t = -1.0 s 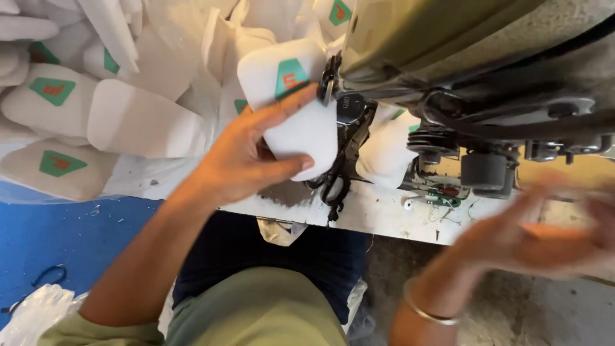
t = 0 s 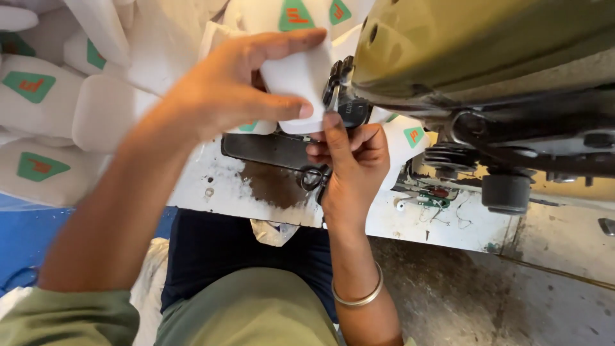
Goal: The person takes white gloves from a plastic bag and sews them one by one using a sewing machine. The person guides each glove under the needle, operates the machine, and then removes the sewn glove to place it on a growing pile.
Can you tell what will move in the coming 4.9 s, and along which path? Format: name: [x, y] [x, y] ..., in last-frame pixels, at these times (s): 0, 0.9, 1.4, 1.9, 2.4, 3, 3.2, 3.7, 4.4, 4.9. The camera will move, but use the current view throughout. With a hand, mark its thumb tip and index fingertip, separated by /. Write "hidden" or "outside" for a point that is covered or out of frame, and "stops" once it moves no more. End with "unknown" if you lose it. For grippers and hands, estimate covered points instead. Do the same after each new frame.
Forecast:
white padded glove piece with green logo: [293, 60] [281, 98] [296, 80] [297, 81] [297, 81] [297, 81] [297, 81] [297, 81] [297, 81] hidden
white padded glove piece with green logo: [111, 115] [111, 115] [111, 115] [111, 115] [126, 156] [259, 241] [272, 233] [286, 144] [283, 126] [308, 78]
bunch of white glove pieces: [231, 27] [231, 27] [231, 27] outside [269, 24] stops
left hand: [305, 123]/[329, 52] [296, 158]/[288, 120] [280, 132]/[264, 92] [252, 87]/[236, 45] [86, 190]/[51, 147] [219, 276]/[222, 250] [278, 291]/[291, 262] [328, 207]/[316, 137] [301, 192]/[309, 117] [307, 132]/[342, 66]
right hand: [335, 120]/[354, 144] [331, 143]/[356, 147] [547, 209]/[558, 225] [339, 51]/[336, 31] [303, 200]/[302, 192] [280, 269]/[271, 249] [304, 268]/[294, 244] [348, 155]/[365, 156] [528, 211]/[560, 225] [339, 136]/[358, 158]

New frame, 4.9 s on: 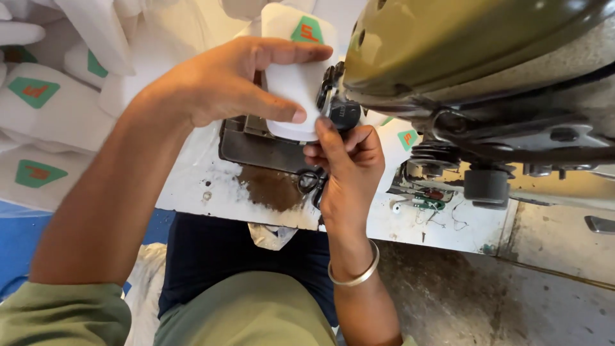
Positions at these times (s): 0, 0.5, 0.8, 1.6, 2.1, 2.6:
white padded glove piece with green logo: [296, 73] [258, 88] [267, 116] [281, 101] stops
white padded glove piece with green logo: hidden hidden hidden hidden [206, 221] [250, 279]
left hand: [297, 120]/[328, 57] [251, 109]/[229, 78] [288, 171]/[277, 137] [174, 122]/[164, 90] [193, 270]/[195, 255] [247, 301]/[248, 255]
right hand: [328, 126]/[347, 147] [319, 124]/[342, 143] [314, 133]/[338, 144] [533, 208]/[564, 218] [256, 233]/[236, 220] [290, 278]/[273, 264]

